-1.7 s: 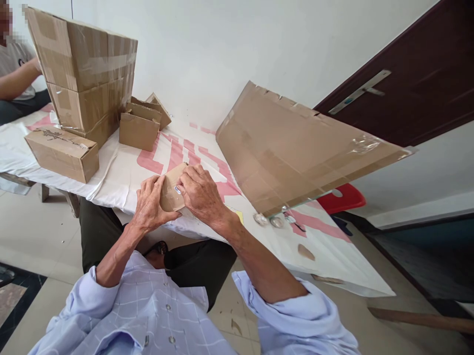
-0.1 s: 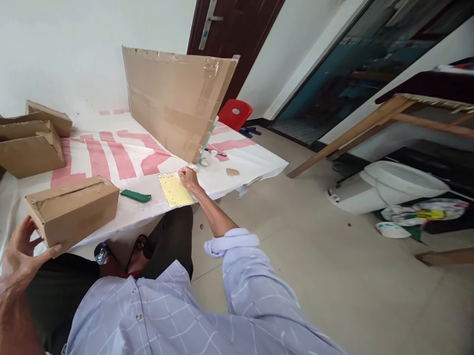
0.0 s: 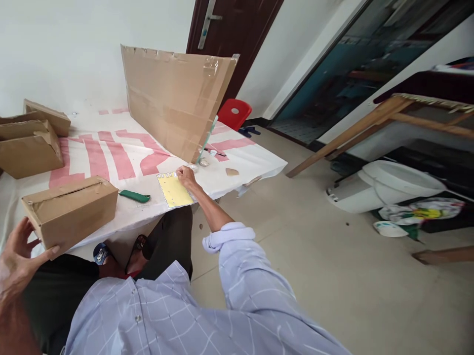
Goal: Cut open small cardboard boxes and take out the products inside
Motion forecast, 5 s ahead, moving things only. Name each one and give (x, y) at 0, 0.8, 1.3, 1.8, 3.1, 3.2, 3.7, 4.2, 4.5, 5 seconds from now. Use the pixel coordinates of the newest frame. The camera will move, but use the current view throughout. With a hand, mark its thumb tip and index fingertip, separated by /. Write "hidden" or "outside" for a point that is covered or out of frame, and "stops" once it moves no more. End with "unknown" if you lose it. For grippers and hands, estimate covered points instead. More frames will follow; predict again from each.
small cardboard box: (70, 212) (71, 212) (71, 213) (69, 220) (78, 225) (78, 225) (81, 229) (81, 230) (80, 229) (86, 224)
green utility knife: (135, 196) (135, 196) (135, 196) (135, 196) (134, 201) (134, 199) (85, 209) (88, 203) (99, 197) (117, 190)
left hand: (60, 244)/(36, 208) (63, 244)/(40, 210) (63, 245)/(40, 210) (59, 254)/(44, 230) (57, 250)/(43, 224) (58, 250)/(44, 224) (60, 253)/(47, 225) (61, 254)/(47, 225) (60, 253)/(46, 225) (66, 249)/(52, 223)
right hand: (178, 174)/(175, 175) (178, 174)/(174, 175) (177, 173)/(173, 176) (177, 174)/(171, 173) (136, 206)/(137, 203) (136, 203)/(137, 202) (78, 212)/(93, 211) (82, 205)/(98, 201) (95, 201)/(111, 193) (111, 193)/(124, 190)

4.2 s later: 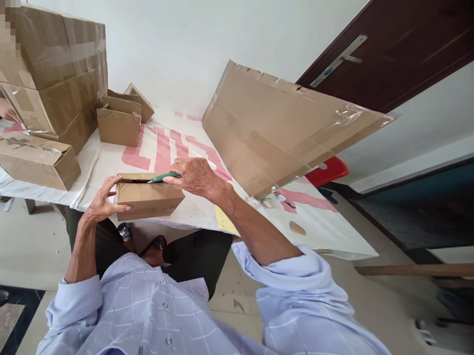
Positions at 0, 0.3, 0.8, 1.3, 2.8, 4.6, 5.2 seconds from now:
small cardboard box: (149, 196) (149, 196) (154, 194) (152, 195) (151, 191) (157, 192) (157, 180)
green utility knife: (164, 177) (173, 177) (190, 179) (223, 174) (201, 201) stops
green cylindrical can: hidden hidden hidden hidden (155, 189) (152, 193) (155, 180)
left hand: (130, 207)/(126, 179) (130, 206)/(125, 179) (135, 205)/(129, 180) (134, 205)/(131, 176) (135, 210)/(125, 166) (139, 215)/(129, 169) (140, 202)/(127, 157)
right hand: (164, 177)/(173, 180) (172, 179)/(185, 179) (186, 179)/(196, 182) (219, 173)/(220, 177) (170, 206)/(169, 207) (164, 198)/(156, 189) (168, 189)/(156, 170)

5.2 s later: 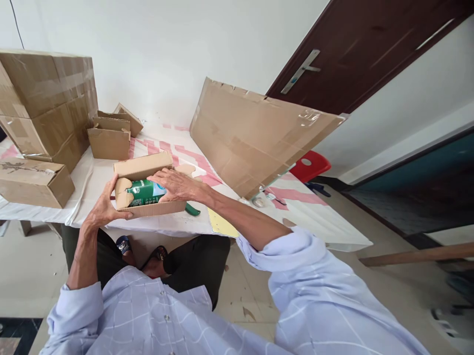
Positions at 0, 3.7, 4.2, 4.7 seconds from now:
small cardboard box: (148, 191) (154, 192) (145, 190) (121, 167)
green cylindrical can: (147, 191) (106, 154) (118, 155) hidden
left hand: (133, 214)/(119, 172) (97, 148)/(89, 146) (113, 146)/(109, 150) (85, 134)/(86, 135)
right hand: (160, 200)/(147, 182) (173, 190)/(171, 191) (164, 188)/(161, 188) (140, 169)/(137, 169)

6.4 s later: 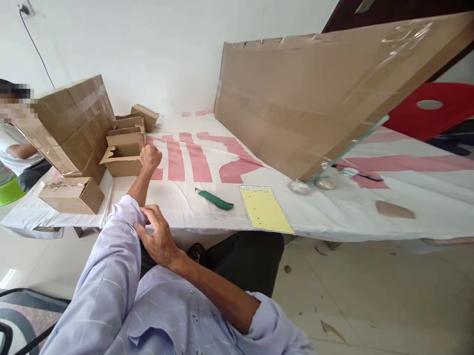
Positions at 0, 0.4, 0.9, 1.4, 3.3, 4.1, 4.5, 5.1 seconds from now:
left hand: (153, 156)/(157, 154) (157, 163)/(161, 164) (155, 167)/(157, 165) (154, 164)/(156, 162) (157, 168)/(151, 165) (159, 172)/(153, 168) (155, 168)/(150, 166) (157, 171)/(153, 170)
right hand: (134, 224)/(132, 212) (128, 219)/(127, 208) (114, 224)/(116, 210) (111, 228)/(113, 210) (121, 236)/(120, 213) (117, 225)/(126, 204) (119, 230)/(126, 211) (120, 230)/(126, 209)

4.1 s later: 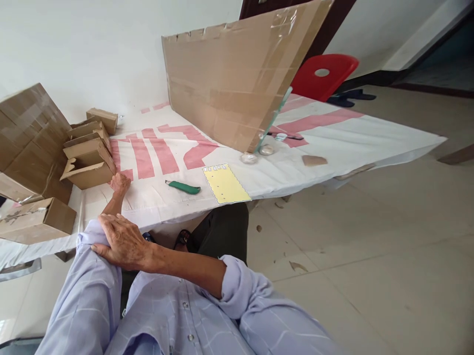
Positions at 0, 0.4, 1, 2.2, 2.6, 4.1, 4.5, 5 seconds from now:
left hand: (129, 177)/(122, 175) (124, 175)/(119, 174) (127, 177)/(123, 176) (132, 178)/(126, 177) (128, 178)/(126, 175) (134, 172)/(137, 177) (142, 179)/(143, 183) (130, 216)/(131, 218)
right hand: (87, 247)/(95, 221) (90, 252)/(95, 229) (91, 250)/(95, 226) (95, 247)/(99, 225) (103, 268)/(99, 243) (110, 235)/(104, 225) (109, 255)/(102, 241) (180, 191)/(182, 190)

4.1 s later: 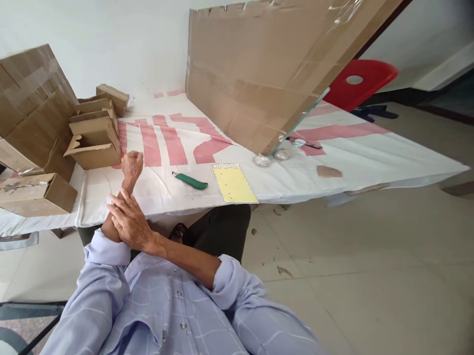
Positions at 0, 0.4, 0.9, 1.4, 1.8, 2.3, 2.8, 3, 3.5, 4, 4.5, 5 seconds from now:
green utility knife: (190, 180) (190, 180) (183, 179) (177, 186) (177, 184) (178, 183) (177, 182) (177, 182) (179, 184) (179, 179) (177, 182) (177, 192)
small cardboard box with black markings: (36, 194) (36, 194) (36, 194) (36, 194) (36, 194) (63, 195) (113, 197) (113, 197) (122, 196) (124, 193) (129, 198) (132, 204)
left hand: (141, 156)/(143, 161) (148, 165)/(148, 170) (133, 200)/(133, 203) (85, 219)/(87, 216) (9, 205)/outside (42, 194)/(38, 197) (94, 196)/(85, 187) (94, 197)/(85, 187) (101, 199)/(92, 193) (102, 194)/(90, 195) (108, 201)/(99, 200) (115, 213)/(110, 203)
right hand: (112, 217)/(106, 206) (108, 237)/(102, 222) (185, 183)/(187, 181) (179, 189)/(181, 185) (181, 189)/(182, 184) (182, 188)/(182, 182) (182, 187)/(181, 181) (179, 187)/(178, 179) (157, 192)/(150, 188) (171, 187)/(169, 179) (176, 186)/(174, 181) (163, 198)/(161, 183)

